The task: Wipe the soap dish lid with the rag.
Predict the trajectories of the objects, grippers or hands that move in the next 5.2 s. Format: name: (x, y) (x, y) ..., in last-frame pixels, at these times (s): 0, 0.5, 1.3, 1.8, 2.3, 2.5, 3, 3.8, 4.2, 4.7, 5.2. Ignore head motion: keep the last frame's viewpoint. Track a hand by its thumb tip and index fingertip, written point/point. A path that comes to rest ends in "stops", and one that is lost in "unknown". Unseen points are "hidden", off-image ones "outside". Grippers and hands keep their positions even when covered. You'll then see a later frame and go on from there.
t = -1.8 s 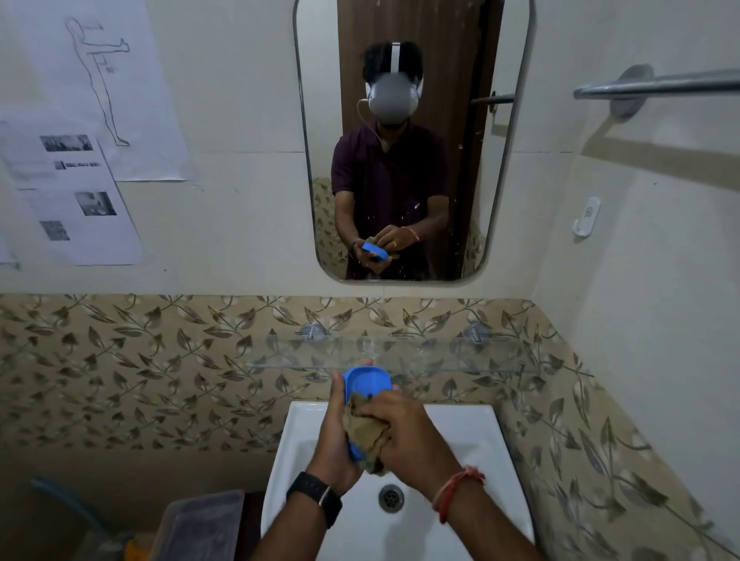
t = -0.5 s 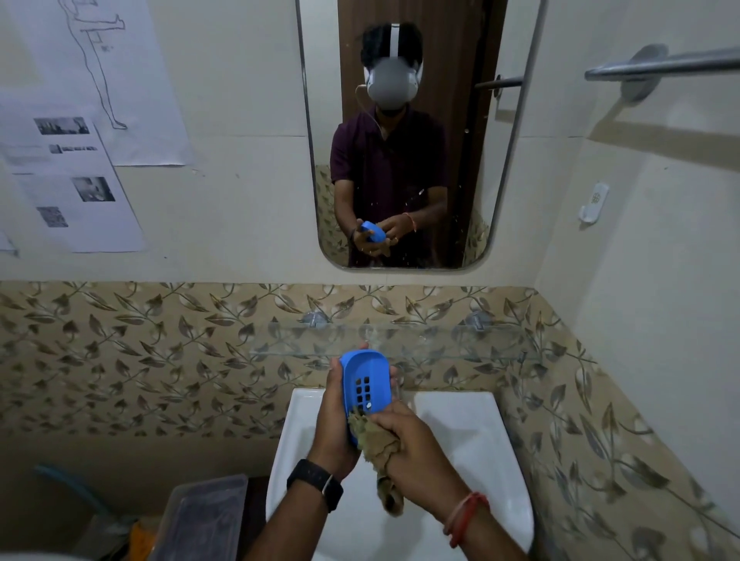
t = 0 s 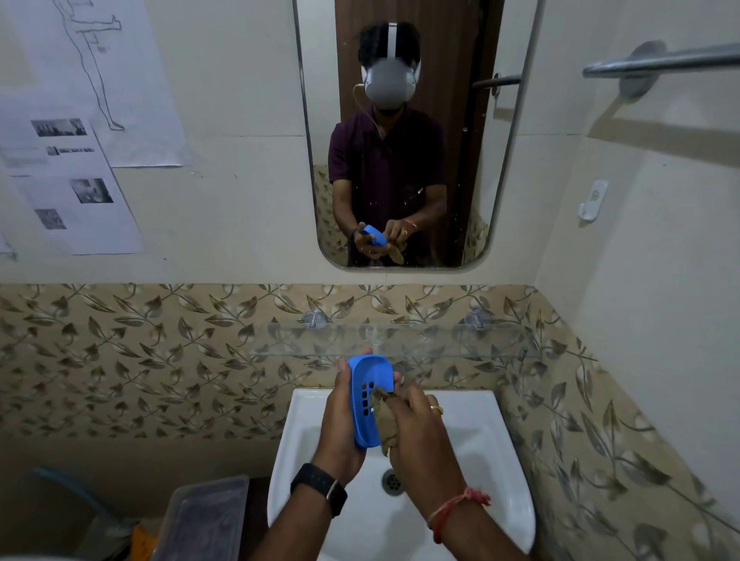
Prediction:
blue slotted soap dish: (370, 400) (370, 403) (360, 386) (371, 384) (371, 385) (369, 382) (372, 377) (369, 403) (364, 395) (357, 408) (358, 412)
olive-brown rag: (386, 419) (384, 395) (384, 433) (394, 424) (393, 451) (386, 430) (391, 409) (395, 400) (384, 433) (382, 431) (384, 472)
left hand: (343, 364)/(374, 357) (356, 366)/(384, 363) (340, 350)/(367, 345) (351, 351)/(374, 343) (350, 354)/(374, 345) (356, 356)/(380, 354) (356, 355)/(380, 347) (359, 368)/(380, 358) (340, 363)/(370, 351) (331, 373)/(367, 364) (331, 373)/(367, 369)
right hand: (378, 417)/(378, 399) (397, 415)/(386, 384) (384, 421)/(364, 409) (386, 407)/(379, 412) (385, 425)/(372, 424) (370, 393)/(358, 405) (378, 380)/(366, 378) (392, 366)/(376, 366) (373, 406)/(368, 405) (372, 399)/(371, 403) (364, 456)/(360, 457)

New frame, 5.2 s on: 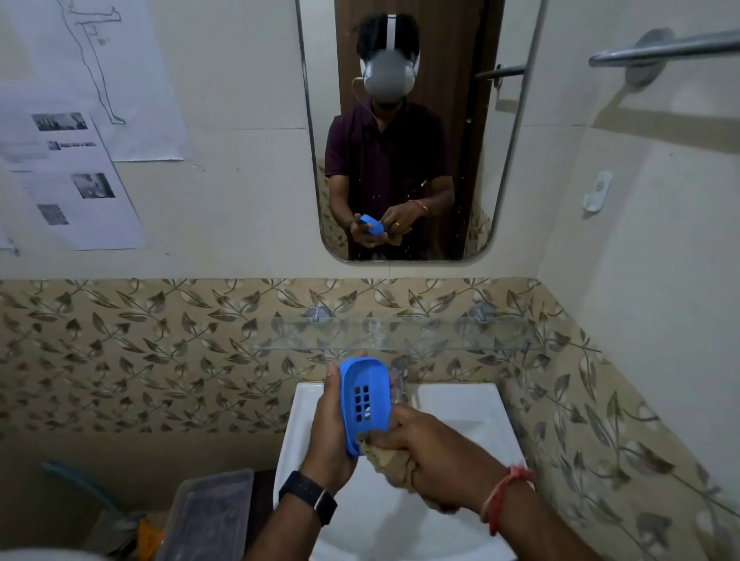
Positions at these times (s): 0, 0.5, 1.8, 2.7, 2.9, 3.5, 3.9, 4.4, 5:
blue slotted soap dish: (364, 404) (370, 414) (363, 422) (356, 400) (350, 388) (374, 400) (360, 404) (349, 394) (360, 394)
olive-brown rag: (391, 463) (422, 366) (367, 408) (378, 450) (368, 427) (399, 395) (396, 418) (390, 429) (390, 453)
left hand: (336, 365)/(372, 361) (357, 367)/(380, 362) (357, 372)/(377, 377) (333, 372)/(356, 390) (344, 375)/(374, 387) (353, 379)/(345, 368) (342, 362)/(360, 359) (324, 357)/(340, 380) (329, 356)/(345, 382)
right hand: (371, 447)/(367, 448) (411, 356)/(409, 333) (365, 407)/(351, 368) (381, 461)/(373, 422) (372, 425)/(363, 386) (401, 388)/(392, 354) (390, 409)/(385, 372) (378, 419)/(372, 380) (385, 440)/(391, 398)

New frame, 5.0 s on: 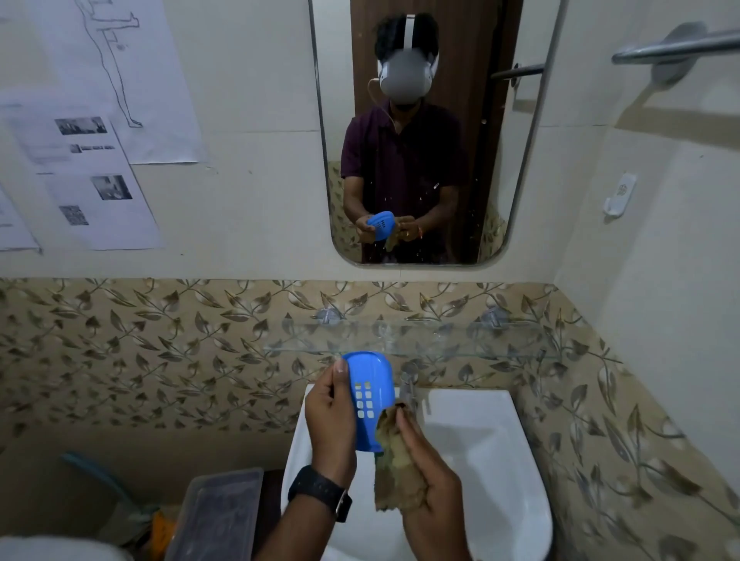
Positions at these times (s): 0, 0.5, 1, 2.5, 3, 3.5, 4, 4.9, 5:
blue slotted soap dish: (368, 400) (361, 406) (363, 401) (386, 391) (383, 397) (381, 391) (389, 398) (376, 385) (374, 386)
olive-brown rag: (397, 463) (389, 459) (400, 453) (382, 457) (378, 460) (376, 443) (396, 374) (387, 440) (390, 438)
left hand: (337, 360)/(352, 387) (333, 375)/(354, 397) (322, 377)/(359, 369) (356, 369)/(410, 386) (357, 369)/(405, 386) (353, 366)/(403, 386) (361, 365)/(402, 369) (339, 359)/(382, 360) (336, 359)/(378, 361)
right hand: (392, 449)/(399, 406) (384, 445)/(396, 407) (396, 432)/(395, 397) (385, 464)/(369, 438) (374, 442)/(368, 448) (370, 428)/(364, 431) (410, 382)/(401, 372) (371, 424)/(378, 435) (380, 415)/(392, 425)

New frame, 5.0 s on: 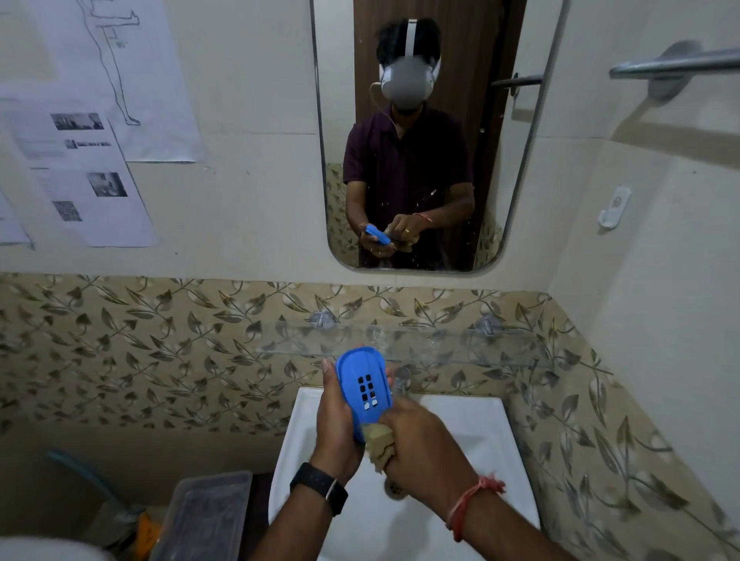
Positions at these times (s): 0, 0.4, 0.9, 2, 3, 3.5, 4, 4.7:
blue slotted soap dish: (365, 392) (385, 408) (387, 412) (366, 420) (363, 404) (360, 410) (366, 417) (374, 421)
olive-brown rag: (379, 445) (402, 368) (390, 378) (361, 389) (384, 387) (371, 390) (361, 395) (357, 399)
left hand: (328, 364)/(371, 366) (348, 371)/(396, 377) (354, 370)/(400, 372) (337, 366)/(377, 371) (340, 373)/(383, 374) (344, 372)/(386, 373) (351, 377)/(387, 387) (366, 379)/(389, 386)
right hand: (370, 422)/(382, 432) (410, 371)/(405, 364) (394, 368)/(384, 352) (360, 386)/(358, 355) (376, 386)/(367, 370) (370, 392)/(370, 368) (366, 397)/(362, 375) (367, 396)/(359, 385)

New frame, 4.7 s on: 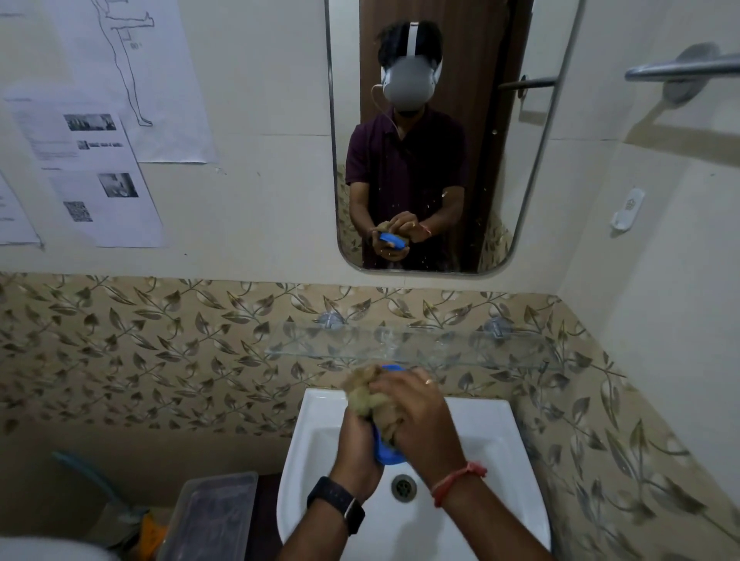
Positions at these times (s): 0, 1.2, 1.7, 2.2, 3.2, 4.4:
blue slotted soap dish: (387, 423) (382, 407) (376, 398) (375, 400) (362, 402) (352, 398)
olive-brown rag: (371, 400) (399, 390) (400, 391) (400, 397) (384, 436) (380, 463)
left hand: (379, 380)/(401, 388) (355, 370)/(395, 369) (348, 362)/(389, 358) (345, 366)/(385, 360) (330, 375)/(372, 368) (307, 372)/(360, 372)
right hand: (381, 398)/(373, 386) (400, 383)/(396, 365) (397, 376)/(395, 373) (401, 377)/(398, 380) (383, 425)/(378, 432) (376, 465)/(360, 439)

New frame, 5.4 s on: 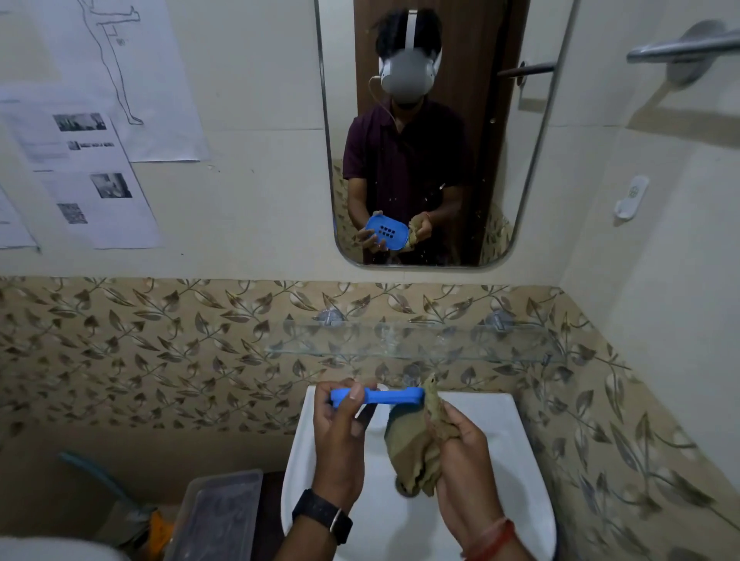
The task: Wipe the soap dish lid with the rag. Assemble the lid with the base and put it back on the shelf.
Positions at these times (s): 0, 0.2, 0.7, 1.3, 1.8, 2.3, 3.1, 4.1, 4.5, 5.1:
blue slotted soap dish: (378, 397) (392, 398) (381, 386) (374, 401) (380, 406) (372, 410) (372, 402) (317, 429) (323, 436) (372, 423)
olive-brown rag: (416, 440) (424, 400) (402, 403) (420, 404) (387, 429) (472, 428) (483, 414) (489, 421) stops
translucent white soap dish half: hidden hidden hidden hidden hidden (382, 389) (382, 389) (382, 389) (371, 437) (421, 506)
left hand: (361, 390)/(353, 393) (384, 392)/(385, 393) (350, 388)/(379, 384) (338, 397)/(365, 389) (339, 404)/(372, 404) (335, 406)/(362, 402) (347, 392)/(359, 399) (283, 422)/(307, 429) (281, 429)/(316, 415) (330, 423)/(355, 406)
right hand: (426, 414)/(419, 396) (421, 385)/(420, 358) (405, 422)/(384, 392) (422, 403)/(402, 378) (375, 440)/(363, 418) (479, 404)/(466, 401) (502, 392)/(484, 400) (377, 451)/(380, 418) (363, 478)/(379, 470) (424, 519)/(457, 520)

